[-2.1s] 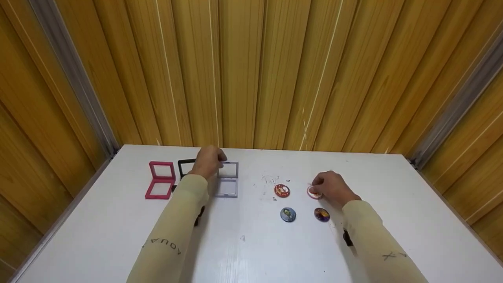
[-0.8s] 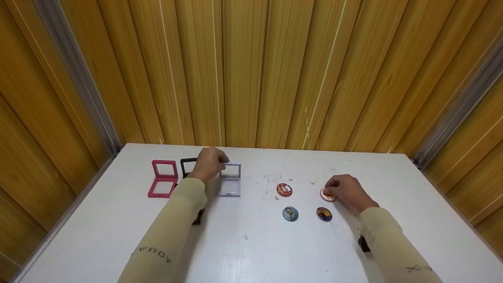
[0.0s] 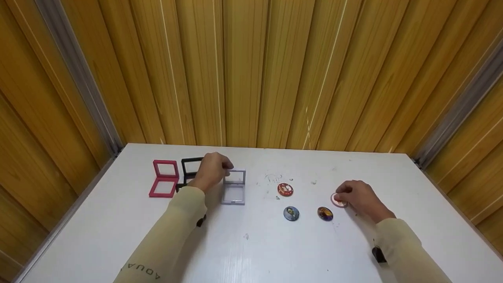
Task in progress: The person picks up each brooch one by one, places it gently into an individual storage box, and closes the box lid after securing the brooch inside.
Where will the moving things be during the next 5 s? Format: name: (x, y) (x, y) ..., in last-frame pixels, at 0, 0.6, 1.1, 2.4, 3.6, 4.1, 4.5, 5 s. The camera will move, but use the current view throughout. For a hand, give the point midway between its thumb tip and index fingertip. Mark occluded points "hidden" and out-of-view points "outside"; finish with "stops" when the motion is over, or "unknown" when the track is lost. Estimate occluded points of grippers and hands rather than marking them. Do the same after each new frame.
lavender hinged display box: (233, 188) (234, 194) (237, 202) (252, 218) (262, 228) stops
white round brooch with red flower: (339, 200) (344, 207) (347, 214) (335, 230) (303, 232) stops
left hand: (236, 173) (236, 180) (238, 186) (253, 200) (263, 207) (264, 209) (269, 196) (299, 219)
right hand: (340, 198) (345, 206) (349, 212) (338, 227) (307, 229) stops

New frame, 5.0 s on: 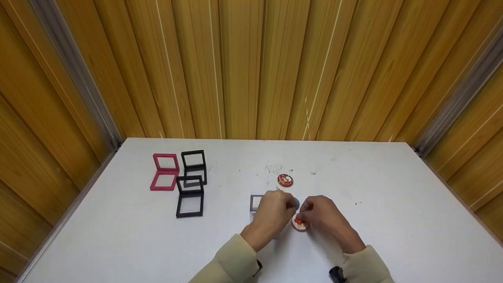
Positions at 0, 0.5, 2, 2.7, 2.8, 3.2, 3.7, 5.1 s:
white round brooch with red flower: (300, 222) (301, 223) (302, 223) (302, 223) (303, 221) (299, 217) (288, 215) (267, 220)
left hand: (299, 209) (302, 217) (301, 224) (300, 223) (299, 220) (291, 203) (254, 190) (260, 199)
right hand: (305, 219) (306, 218) (308, 220) (308, 219) (308, 218) (305, 215) (295, 213) (275, 217)

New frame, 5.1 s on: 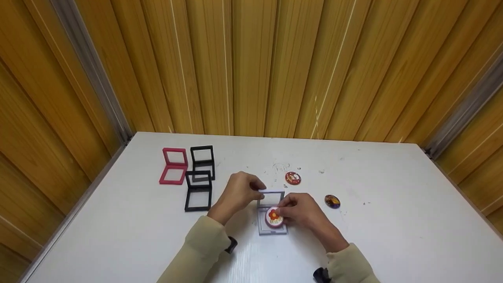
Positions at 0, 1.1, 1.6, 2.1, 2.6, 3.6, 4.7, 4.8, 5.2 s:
left hand: (268, 196) (268, 196) (268, 196) (268, 196) (269, 196) (270, 214) unknown

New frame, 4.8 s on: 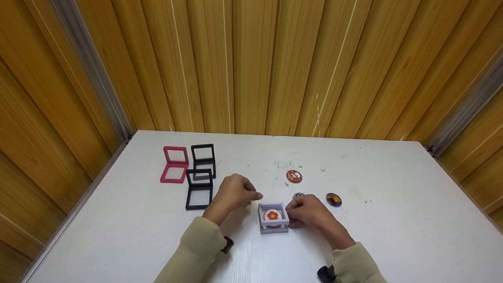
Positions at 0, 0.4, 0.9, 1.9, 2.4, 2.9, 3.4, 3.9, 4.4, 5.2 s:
left hand: (266, 202) (264, 214) (265, 213) (266, 211) (265, 212) (266, 212) (266, 212) (266, 212) (266, 212) (271, 212)

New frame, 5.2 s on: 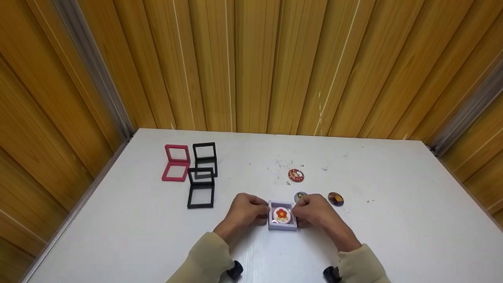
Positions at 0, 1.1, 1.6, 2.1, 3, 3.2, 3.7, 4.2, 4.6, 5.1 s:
lavender hinged display box: (282, 215) (292, 220) (301, 221) (317, 221) (335, 220) (341, 220) (349, 220) (358, 220) (361, 217) (363, 212)
white round brooch with red flower: (282, 215) (291, 219) (301, 220) (316, 220) (335, 219) (341, 220) (349, 220) (357, 219) (360, 216) (363, 212)
black hinged display box: (201, 188) (201, 188) (201, 188) (201, 188) (201, 187) (202, 188) (204, 188) (207, 189) (211, 190) (218, 191)
left hand: (273, 211) (276, 211) (250, 177) (210, 156) (199, 168) (198, 169) (200, 172) (203, 172) (208, 173) (215, 175)
right hand: (298, 216) (307, 219) (317, 219) (333, 221) (352, 219) (357, 219) (366, 220) (374, 220) (377, 217) (380, 213)

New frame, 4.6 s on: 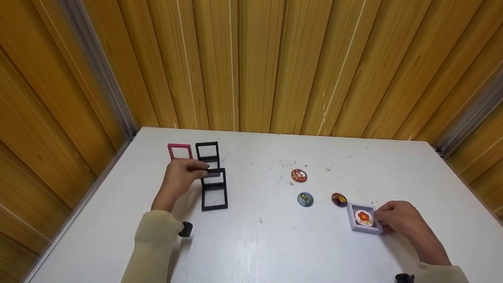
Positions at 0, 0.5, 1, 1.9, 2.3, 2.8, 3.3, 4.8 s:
lavender hinged display box: (365, 219) (367, 213) (367, 207) (361, 191) (359, 187) (355, 181) (352, 180) (344, 170)
white round brooch with red flower: (364, 218) (367, 213) (367, 207) (360, 191) (358, 187) (354, 181) (352, 180) (344, 170)
black hinged display box: (214, 189) (220, 191) (227, 193) (238, 200) (244, 202) (246, 203) (253, 200) (273, 194)
left hand: (211, 173) (218, 174) (224, 177) (237, 181) (243, 184) (247, 184) (253, 182) (274, 177)
right hand: (381, 219) (384, 214) (384, 209) (379, 193) (377, 189) (372, 184) (369, 183) (359, 171)

